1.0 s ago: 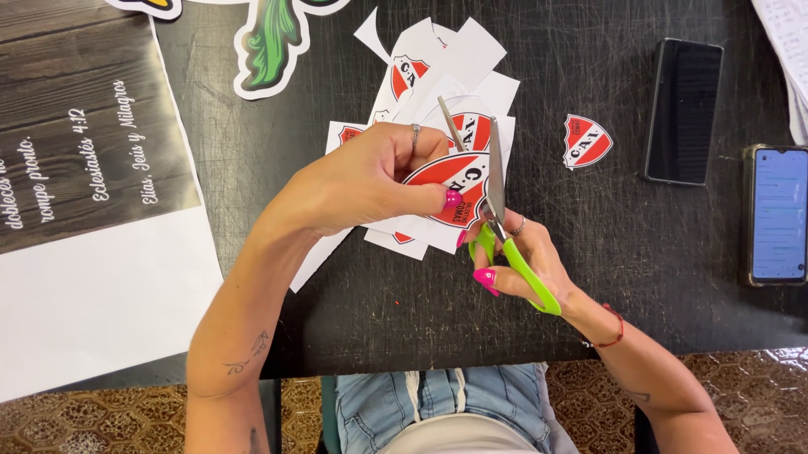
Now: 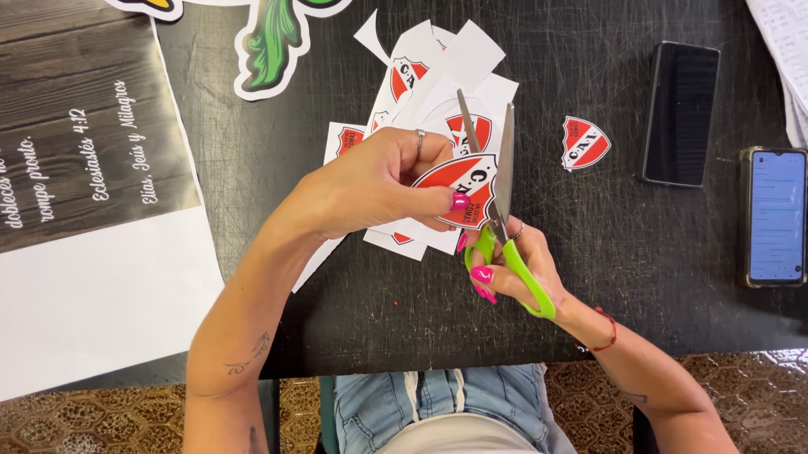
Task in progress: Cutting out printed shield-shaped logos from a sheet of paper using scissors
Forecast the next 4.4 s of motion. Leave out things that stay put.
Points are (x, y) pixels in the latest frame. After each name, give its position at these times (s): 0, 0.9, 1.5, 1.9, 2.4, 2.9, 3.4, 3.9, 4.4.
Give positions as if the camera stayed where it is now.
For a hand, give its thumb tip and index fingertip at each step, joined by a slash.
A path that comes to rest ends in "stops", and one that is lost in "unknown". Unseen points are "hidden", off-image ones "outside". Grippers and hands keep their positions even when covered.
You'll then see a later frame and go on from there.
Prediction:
green-handled scissors: (500, 230) (507, 223) (510, 216) (515, 208) (517, 207) (516, 204) (510, 209) (486, 225) (483, 225)
large red shield logo cutout: (460, 189) (472, 185) (488, 179) (501, 180) (507, 180) (508, 178) (476, 162) (431, 202) (428, 204)
left hand: (457, 202)/(426, 192) (474, 195)/(441, 198) (492, 193)/(474, 203) (501, 193)/(507, 196) (509, 202)/(498, 209) (518, 195)/(510, 201) (482, 181)/(491, 156) (420, 212)/(406, 222) (411, 215)/(377, 202)
right hand: (474, 269)/(470, 243) (473, 260)/(475, 244) (478, 254)/(479, 241) (479, 245)/(479, 239) (481, 248)/(476, 234) (480, 247)/(475, 234) (484, 252)/(473, 223) (471, 269)/(463, 242) (467, 268)/(459, 242)

